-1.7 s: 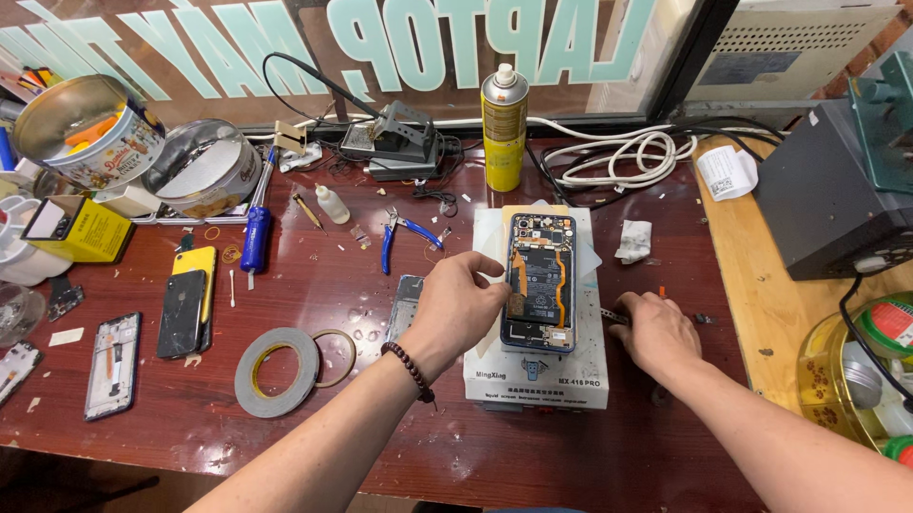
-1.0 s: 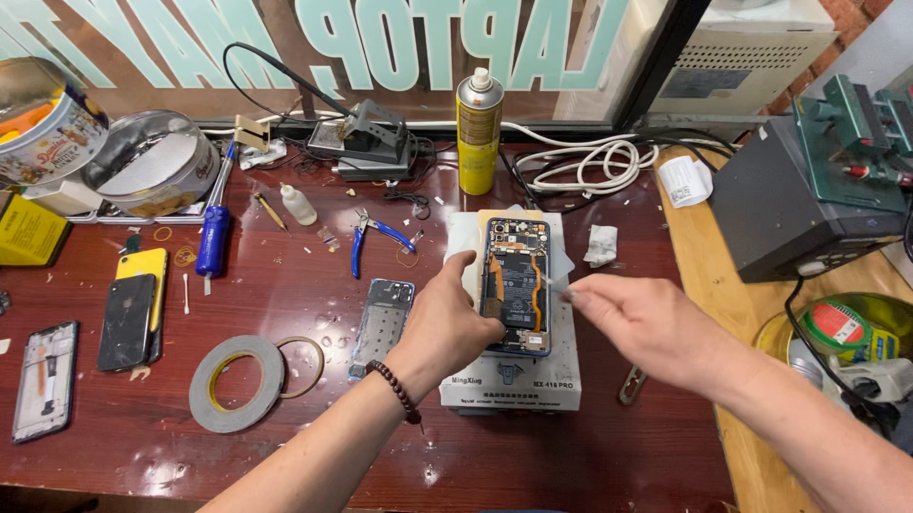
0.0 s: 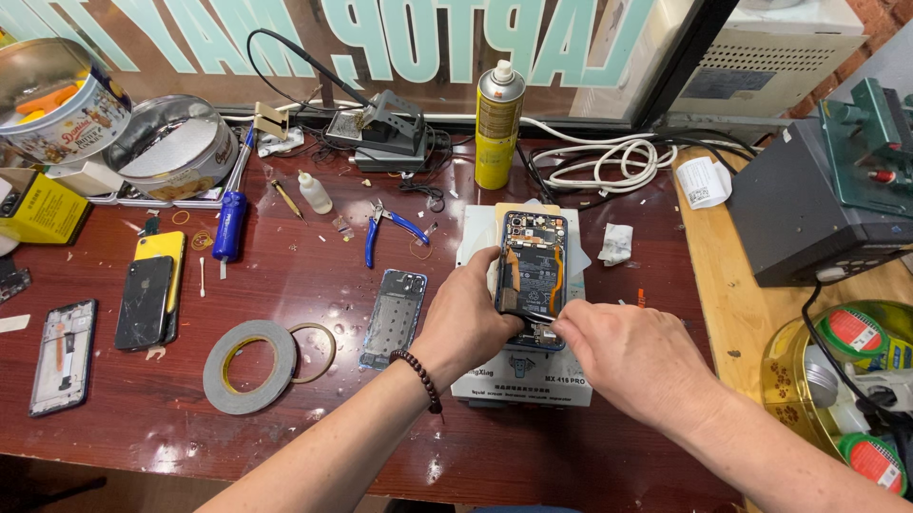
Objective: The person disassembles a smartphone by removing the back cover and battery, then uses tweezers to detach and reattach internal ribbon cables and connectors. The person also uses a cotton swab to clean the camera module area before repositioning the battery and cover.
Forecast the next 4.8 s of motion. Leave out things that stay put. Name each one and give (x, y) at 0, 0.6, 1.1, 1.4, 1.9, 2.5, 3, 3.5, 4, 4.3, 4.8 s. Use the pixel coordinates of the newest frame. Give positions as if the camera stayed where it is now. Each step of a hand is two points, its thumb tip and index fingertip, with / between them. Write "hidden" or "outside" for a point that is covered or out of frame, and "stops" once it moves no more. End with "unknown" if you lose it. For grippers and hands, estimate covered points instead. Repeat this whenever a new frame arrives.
curved metal tweezers: (548, 321) (607, 249) (599, 251) (594, 257) (589, 254) (587, 257) (583, 255) (576, 257) stops
left hand: (517, 326)/(495, 250) (523, 313)/(505, 257) (496, 313)/(486, 257) (487, 263)/(489, 251) (501, 252)/(491, 255) (501, 253)/(491, 253) (501, 252)/(492, 252) (500, 252)/(493, 252) (500, 254)/(496, 251) (507, 260)/(499, 255) (508, 263)/(499, 254)
right hand: (560, 327)/(576, 330) (586, 262)/(592, 280) (566, 273)/(569, 267) (563, 273)/(565, 269) (558, 274)/(562, 271) (555, 275)/(561, 272) (553, 277)/(559, 273) (548, 280)/(563, 276) (546, 280)/(569, 271) stops

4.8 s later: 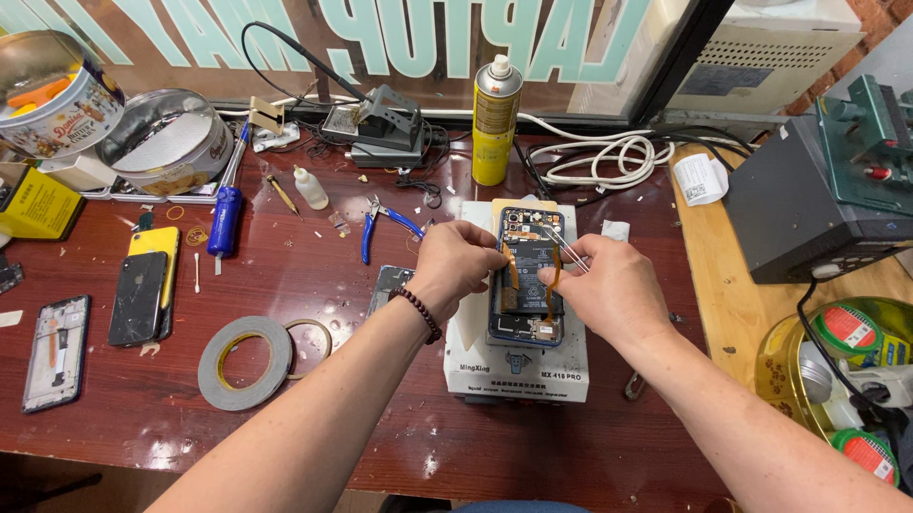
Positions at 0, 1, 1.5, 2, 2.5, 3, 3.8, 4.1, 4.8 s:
left hand: (505, 259)/(496, 251) (501, 260)/(494, 249) (501, 267)/(495, 242) (546, 319)/(543, 315) (545, 325)/(542, 319) (500, 293)/(479, 267) (500, 291)/(495, 267) (505, 293)/(494, 264) (544, 339)/(500, 276)
right hand: (542, 276)/(565, 265) (546, 276)/(566, 266) (545, 273)/(566, 267) (546, 272)/(568, 265) (541, 279)/(564, 269) (552, 267)/(571, 251) (577, 247)/(575, 250) (587, 243)/(577, 250) (584, 257)/(581, 256)

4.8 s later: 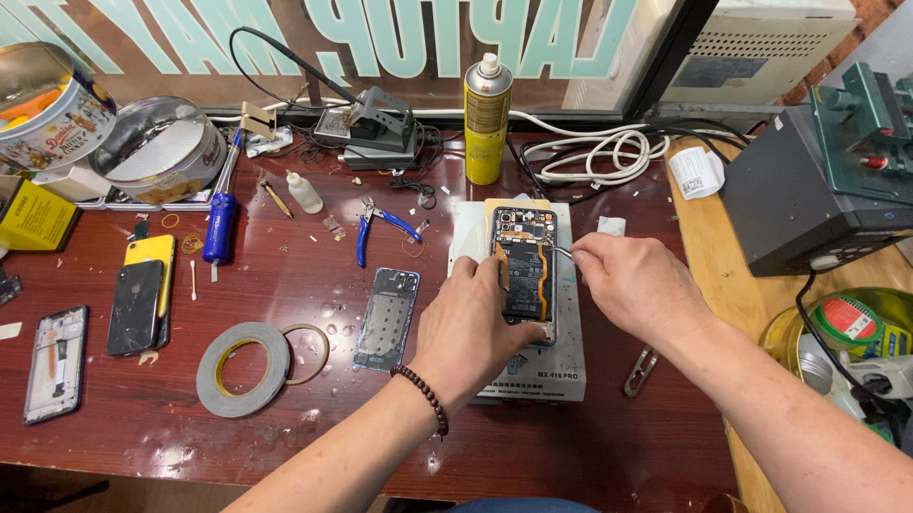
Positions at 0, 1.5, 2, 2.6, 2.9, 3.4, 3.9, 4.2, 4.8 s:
curved metal tweezers: (565, 252) (633, 216) (616, 311) (543, 244) (513, 253) stops
black phone battery: (524, 281) (587, 226) (597, 335) (619, 347) stops
left hand: (542, 338)/(496, 276) (508, 294)/(476, 263) (478, 248)/(472, 251) (481, 253)/(470, 251) (476, 249)/(470, 249) (481, 250)/(473, 251) stops
right hand: (580, 254)/(578, 254) (608, 229)/(614, 247) (609, 329)/(615, 342) (553, 255)/(550, 239) (530, 257)/(520, 250) stops

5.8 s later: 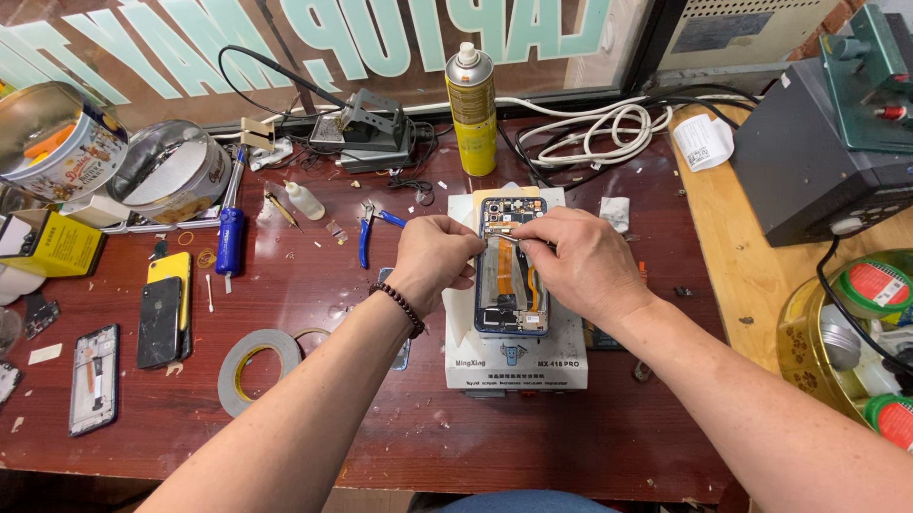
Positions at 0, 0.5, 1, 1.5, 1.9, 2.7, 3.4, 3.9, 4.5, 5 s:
curved metal tweezers: (509, 239) (510, 239) (511, 243) (513, 244) (509, 244) (513, 248) (514, 246) (517, 246) (551, 238) (551, 234)
left hand: (484, 242)/(478, 244) (482, 243)/(476, 245) (477, 243)/(473, 244) (478, 243)/(469, 242) (478, 243)/(471, 242) (477, 242)/(471, 241) (479, 244)/(472, 242) (478, 247)/(474, 242) (501, 247)/(496, 235) (506, 238)/(500, 233)
right hand: (527, 244)/(519, 238) (527, 241)/(519, 235) (527, 247)/(519, 239) (528, 246)/(522, 238) (523, 246)/(517, 241) (521, 247)/(513, 245) (524, 249)/(515, 246) (526, 245)/(516, 242) (551, 233)/(543, 233) (553, 231)/(541, 229)

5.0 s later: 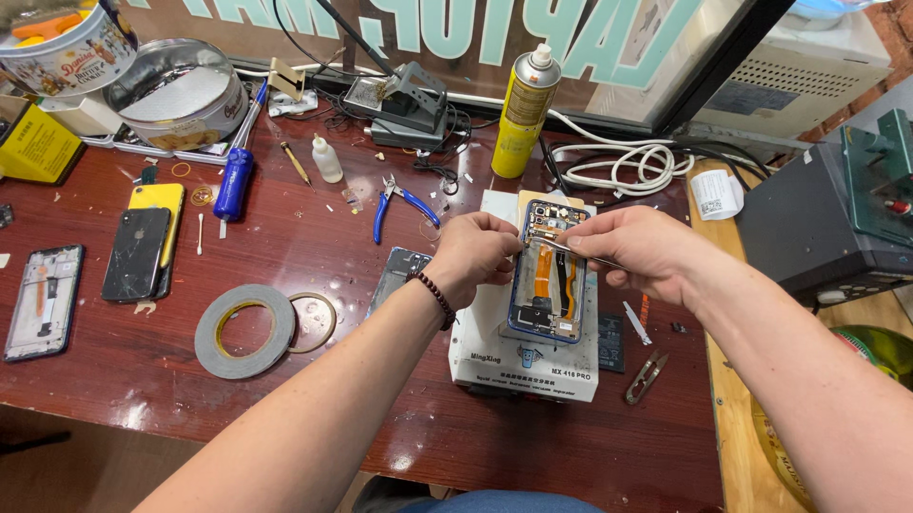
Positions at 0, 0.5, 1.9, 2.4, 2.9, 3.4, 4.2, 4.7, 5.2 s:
curved metal tweezers: (568, 249) (607, 202) (542, 232) (543, 236) (548, 229) (545, 227) (544, 223) (543, 221) (550, 215)
left hand: (521, 245)/(515, 238) (521, 256)/(509, 229) (513, 256)/(508, 230) (507, 251)/(507, 233) (512, 255)/(509, 254) (517, 263)/(508, 256) (523, 264)/(515, 259) (516, 246)/(510, 249) (525, 239)/(512, 244)
right hand: (572, 247)/(558, 243) (586, 218)/(580, 219) (536, 246)/(534, 228) (532, 258)/(534, 235) (542, 241)/(545, 235) (541, 252)/(543, 239) (540, 240)/(544, 233) (541, 244)/(549, 248) (536, 246)/(549, 247)

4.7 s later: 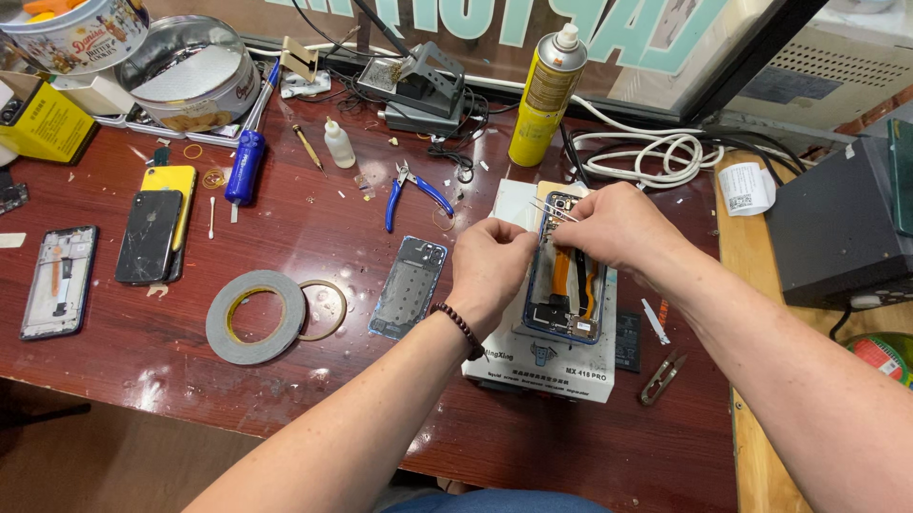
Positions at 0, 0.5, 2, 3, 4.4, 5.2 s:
right hand: (557, 237)/(565, 241) (552, 240)/(565, 241) (545, 244)/(565, 233) (535, 242)/(561, 235) (533, 245)/(586, 231) (532, 244)/(587, 233)

